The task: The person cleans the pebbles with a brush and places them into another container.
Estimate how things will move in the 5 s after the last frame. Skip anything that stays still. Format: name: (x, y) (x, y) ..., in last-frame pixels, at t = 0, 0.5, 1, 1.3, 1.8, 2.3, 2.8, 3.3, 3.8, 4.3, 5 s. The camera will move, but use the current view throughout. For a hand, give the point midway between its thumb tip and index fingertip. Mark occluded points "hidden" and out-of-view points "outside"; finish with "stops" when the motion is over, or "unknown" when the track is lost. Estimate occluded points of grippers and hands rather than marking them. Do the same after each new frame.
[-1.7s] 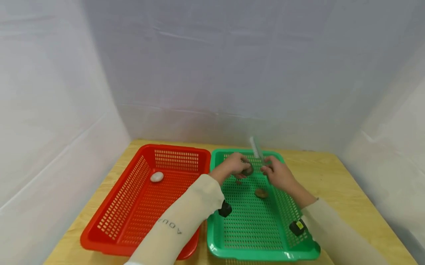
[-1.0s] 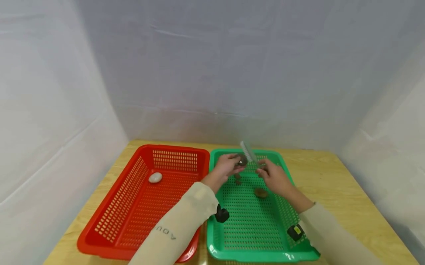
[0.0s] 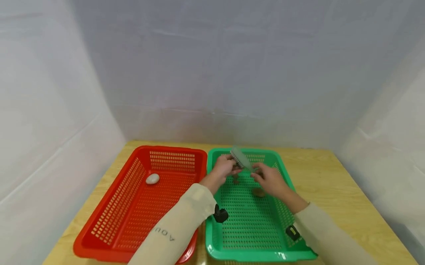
pale green scrub brush: (244, 162) (244, 165) (247, 163) (249, 161) (252, 156) (246, 163) (251, 158) (245, 162) (251, 160) (246, 158) (243, 162)

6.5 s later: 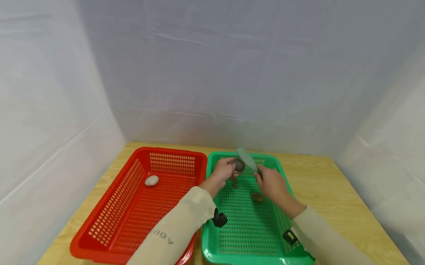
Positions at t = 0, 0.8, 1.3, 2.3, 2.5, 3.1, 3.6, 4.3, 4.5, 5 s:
pale green scrub brush: (249, 161) (241, 166) (243, 165) (245, 163) (246, 162) (250, 160) (246, 163) (250, 162) (250, 160) (245, 162)

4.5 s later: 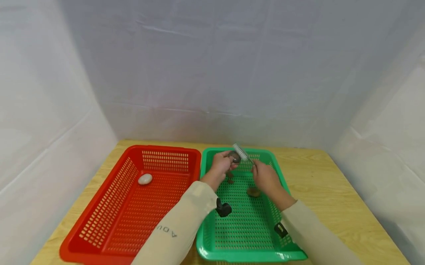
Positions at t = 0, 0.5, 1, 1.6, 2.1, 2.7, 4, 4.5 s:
right hand: (245, 163) (240, 165) (242, 168) (238, 168) (240, 168) (237, 167) (237, 166) (240, 165)

